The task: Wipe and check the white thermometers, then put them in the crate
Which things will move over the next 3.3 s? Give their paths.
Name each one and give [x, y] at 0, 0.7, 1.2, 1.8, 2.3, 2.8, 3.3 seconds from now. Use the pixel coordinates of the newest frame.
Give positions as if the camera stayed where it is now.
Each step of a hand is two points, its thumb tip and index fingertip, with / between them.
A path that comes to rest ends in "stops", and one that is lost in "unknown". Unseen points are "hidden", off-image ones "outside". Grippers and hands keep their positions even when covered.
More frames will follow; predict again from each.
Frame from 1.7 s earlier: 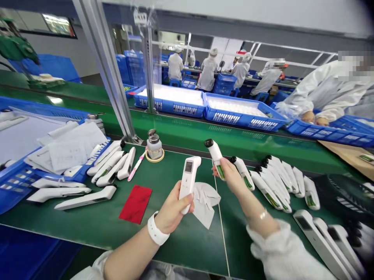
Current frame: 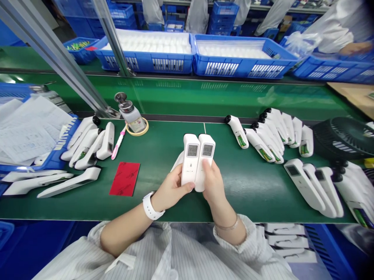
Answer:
white infrared thermometer: [190, 161] [192, 162] [189, 161] [190, 161] [190, 156] [184, 160] [179, 158]
white infrared thermometer: [204, 162] [206, 162] [203, 162] [204, 162] [201, 157] [196, 160] [187, 159]
left hand: [196, 183]/[195, 164] [197, 186]/[196, 164] [195, 182]/[194, 163] [194, 182]/[192, 160] [192, 182]/[184, 156] [199, 188]/[188, 155] [185, 184]/[178, 152]
right hand: [203, 159]/[197, 155] [220, 157]/[201, 154] [217, 155]/[200, 152] [214, 157]/[201, 152] [199, 162]/[198, 149] [194, 165]/[196, 152] [197, 160]/[192, 154]

